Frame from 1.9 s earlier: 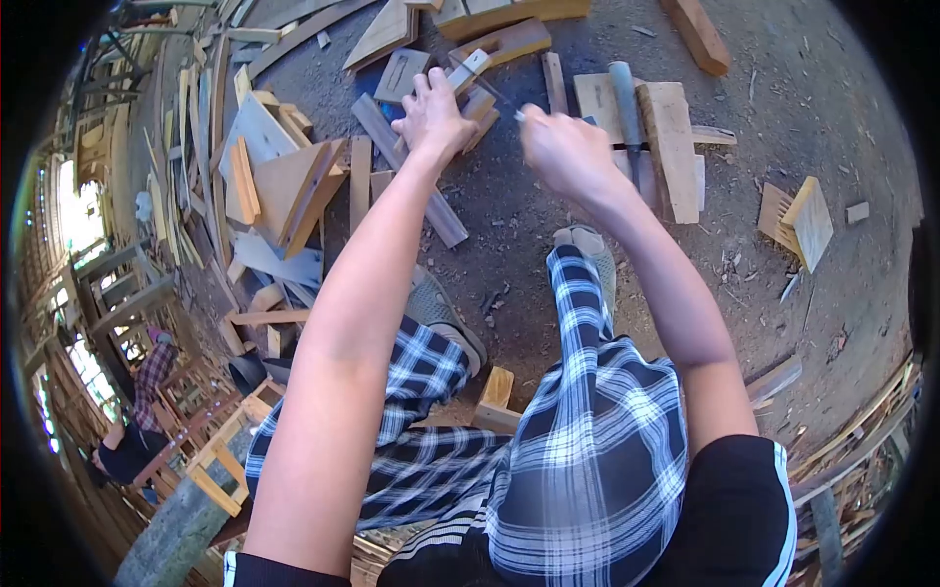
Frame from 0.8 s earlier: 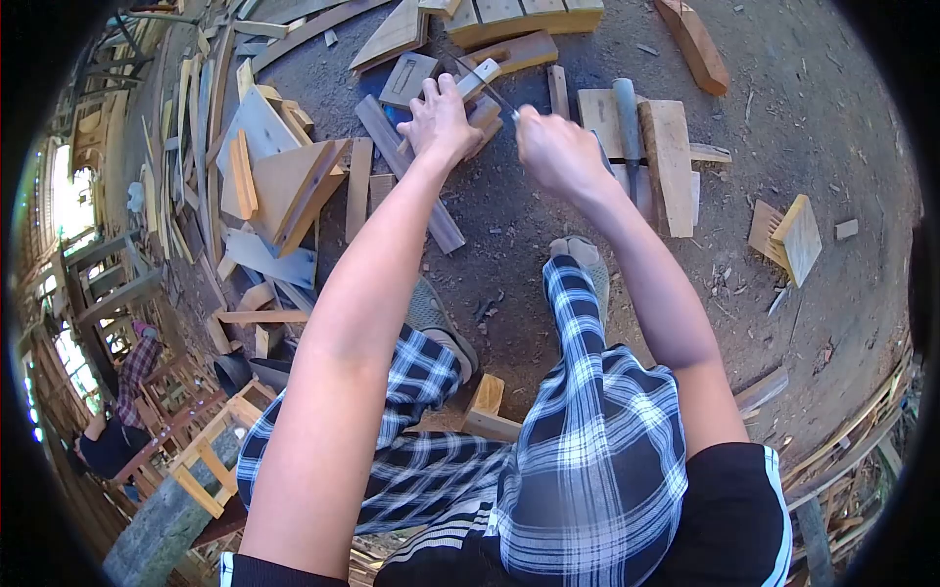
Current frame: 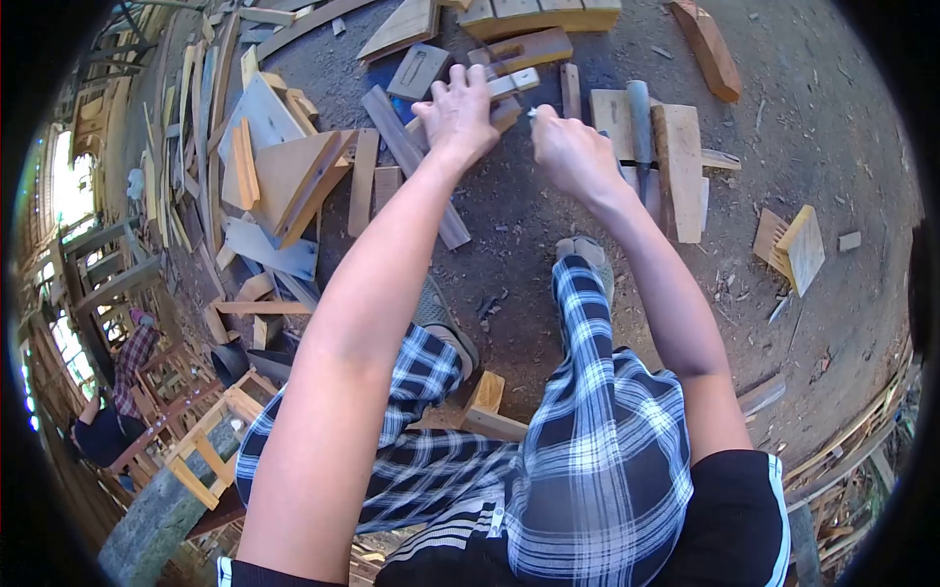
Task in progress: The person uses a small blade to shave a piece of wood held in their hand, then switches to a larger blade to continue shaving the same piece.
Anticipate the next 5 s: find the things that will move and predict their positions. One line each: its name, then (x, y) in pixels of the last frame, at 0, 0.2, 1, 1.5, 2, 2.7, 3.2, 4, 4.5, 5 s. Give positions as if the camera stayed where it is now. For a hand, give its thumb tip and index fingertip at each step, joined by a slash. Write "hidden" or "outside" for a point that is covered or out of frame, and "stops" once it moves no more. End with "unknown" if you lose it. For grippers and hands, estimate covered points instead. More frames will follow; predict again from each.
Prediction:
thin hacksaw blade with wrapped handle: (517, 95) (511, 89) (546, 122) (553, 132) (550, 124) (499, 51) (544, 67) (516, 72) (514, 94) (513, 125)
small pale wood strip with a hole: (488, 92) (481, 91) (471, 83) (474, 84) (475, 82) (476, 83) (475, 81) (467, 103) stops
left hand: (487, 126)/(470, 76) (489, 130)/(470, 77) (494, 123)/(458, 73) (491, 125)/(462, 70) (491, 127)/(458, 73) (492, 124)/(461, 73) (489, 124)/(462, 70) (476, 144)/(460, 88) (482, 148)/(459, 87) (483, 148)/(457, 89)
right hand: (542, 128)/(547, 129) (539, 122)/(543, 124) (588, 175)/(591, 178) (593, 185)/(594, 187) (587, 173)/(589, 173) (515, 92)/(526, 89) (541, 90)/(528, 109) (523, 116)/(514, 135) (543, 140)/(550, 149) (543, 169)/(546, 169)

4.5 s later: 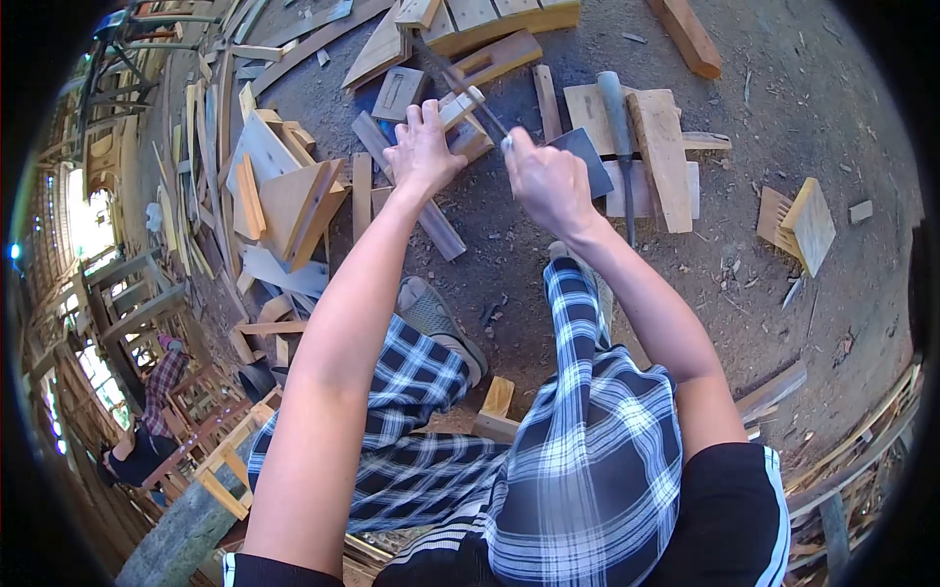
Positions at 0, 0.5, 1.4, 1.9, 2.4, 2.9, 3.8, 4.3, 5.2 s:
thin hacksaw blade with wrapped handle: (479, 106) (485, 136) (490, 128) (503, 143) (508, 146) (516, 151) (495, 132) (494, 131) (473, 113)
right hand: (512, 147)/(523, 154) (519, 175)/(523, 175) (529, 166)/(537, 167) (550, 190)/(555, 189) (546, 187)/(552, 188) (566, 206)/(572, 205) (538, 172)/(543, 171) (538, 171)/(543, 172) (511, 143)/(515, 145)

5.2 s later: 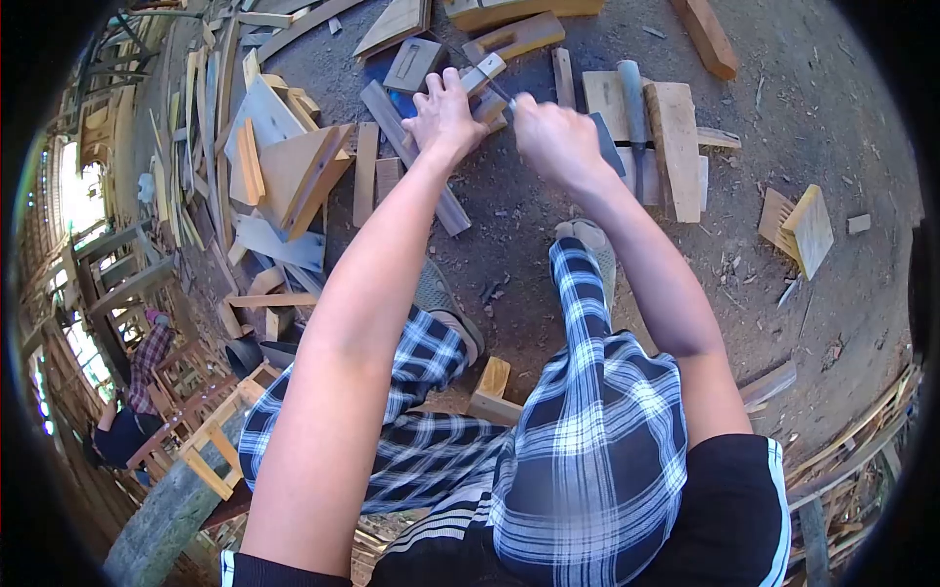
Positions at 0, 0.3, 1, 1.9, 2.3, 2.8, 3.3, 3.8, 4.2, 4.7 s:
thin hacksaw blade with wrapped handle: (493, 87) (517, 113) (490, 80) (503, 92) (532, 121) (530, 122) (515, 74) (486, 80) (485, 88) (491, 92)
small pale wood strip with a hole: (464, 87) (465, 84) (466, 85) (465, 85) (465, 85) (465, 87) (485, 94) (467, 90) stops
left hand: (485, 130)/(452, 76) (486, 130)/(453, 77) (485, 130)/(451, 77) (485, 127)/(456, 79) (484, 129)/(452, 76) (484, 127)/(451, 77) (488, 122)/(483, 75) (481, 130)/(448, 85) stops
right hand: (530, 119)/(533, 122) (559, 155)/(563, 155) (523, 109)/(525, 110) (539, 130)/(542, 131) (577, 169)/(578, 168) (577, 168)/(579, 169) (546, 127)/(552, 131) (522, 113)/(527, 112) (522, 124)/(528, 125) (531, 127)/(536, 128)

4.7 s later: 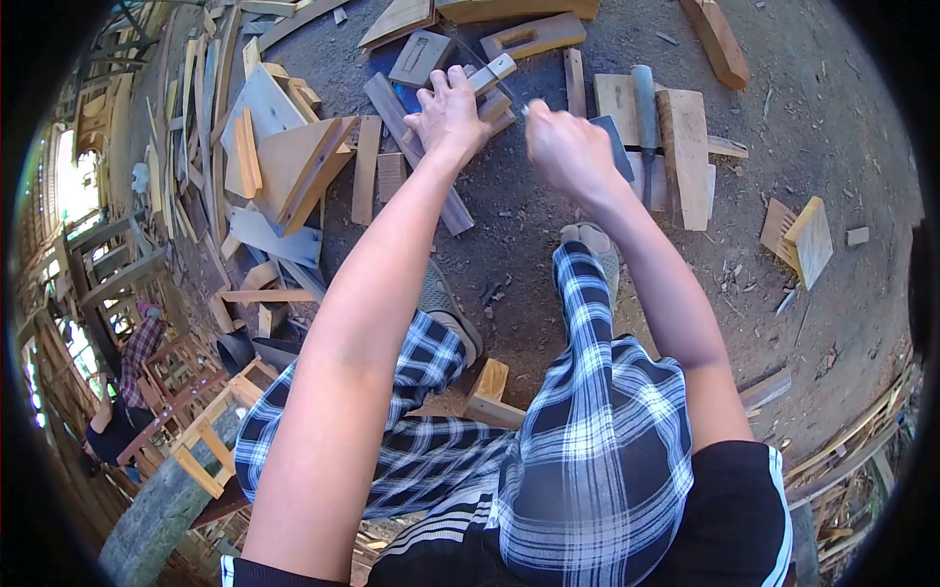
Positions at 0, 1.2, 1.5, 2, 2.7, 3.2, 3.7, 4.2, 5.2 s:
thin hacksaw blade with wrapped handle: (504, 90) (500, 82) (516, 106) (521, 106) (496, 79) (493, 72) (492, 72) (492, 72) (505, 85)
right hand: (543, 127)/(548, 129) (540, 121)/(545, 123) (555, 146)/(561, 148) (559, 150)/(564, 149) (535, 117)/(539, 118) (529, 110)/(533, 110) (528, 109)/(531, 110) (526, 108)/(531, 110) (541, 125)/(547, 125)

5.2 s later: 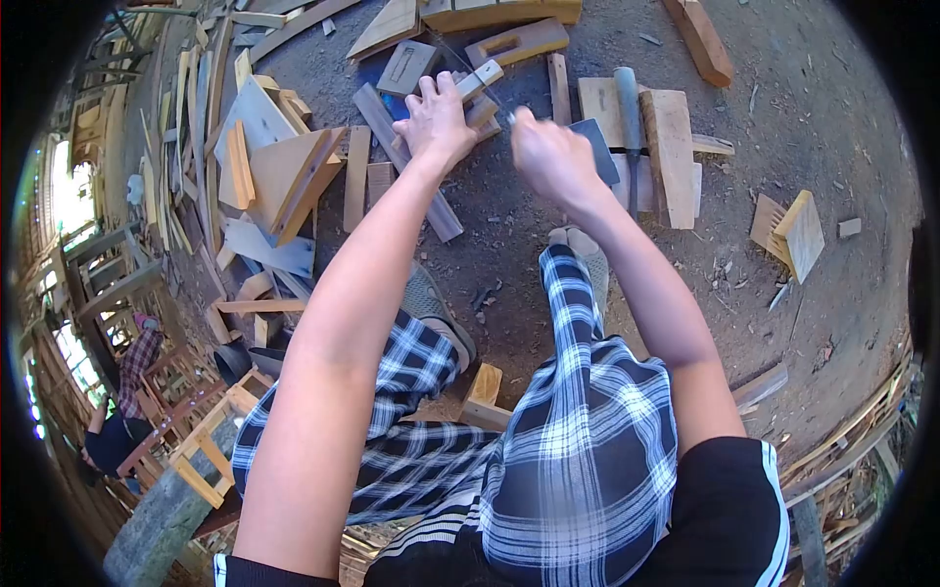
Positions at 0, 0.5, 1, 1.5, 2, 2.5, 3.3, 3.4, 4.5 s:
thin hacksaw blade with wrapped handle: (489, 92) (500, 107) (507, 116) (516, 126) (519, 130) (521, 132) (474, 72) (481, 80) (488, 89)
right hand: (525, 131)/(531, 131) (535, 145)/(542, 149) (547, 165)/(554, 167) (558, 179)/(564, 182) (561, 187)/(565, 188) (560, 186)/(563, 187) (515, 117)/(520, 119) (516, 119)/(521, 121) (524, 124)/(529, 126)

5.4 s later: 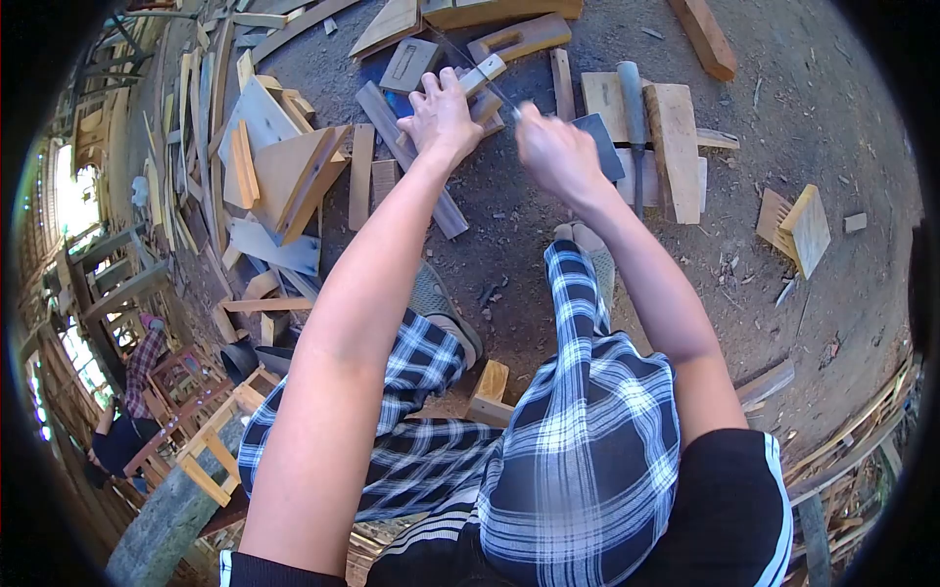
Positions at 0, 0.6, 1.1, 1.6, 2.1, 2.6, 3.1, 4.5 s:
thin hacksaw blade with wrapped handle: (495, 90) (483, 76) (488, 81) (501, 98) (479, 71) (492, 66) (478, 74) (515, 112)
right hand: (530, 125)/(534, 128) (521, 115)/(527, 115) (525, 120)/(533, 124) (536, 137)/(543, 137) (512, 106)/(521, 106) (521, 110)/(528, 111) (507, 104)/(514, 105) (555, 162)/(560, 163)

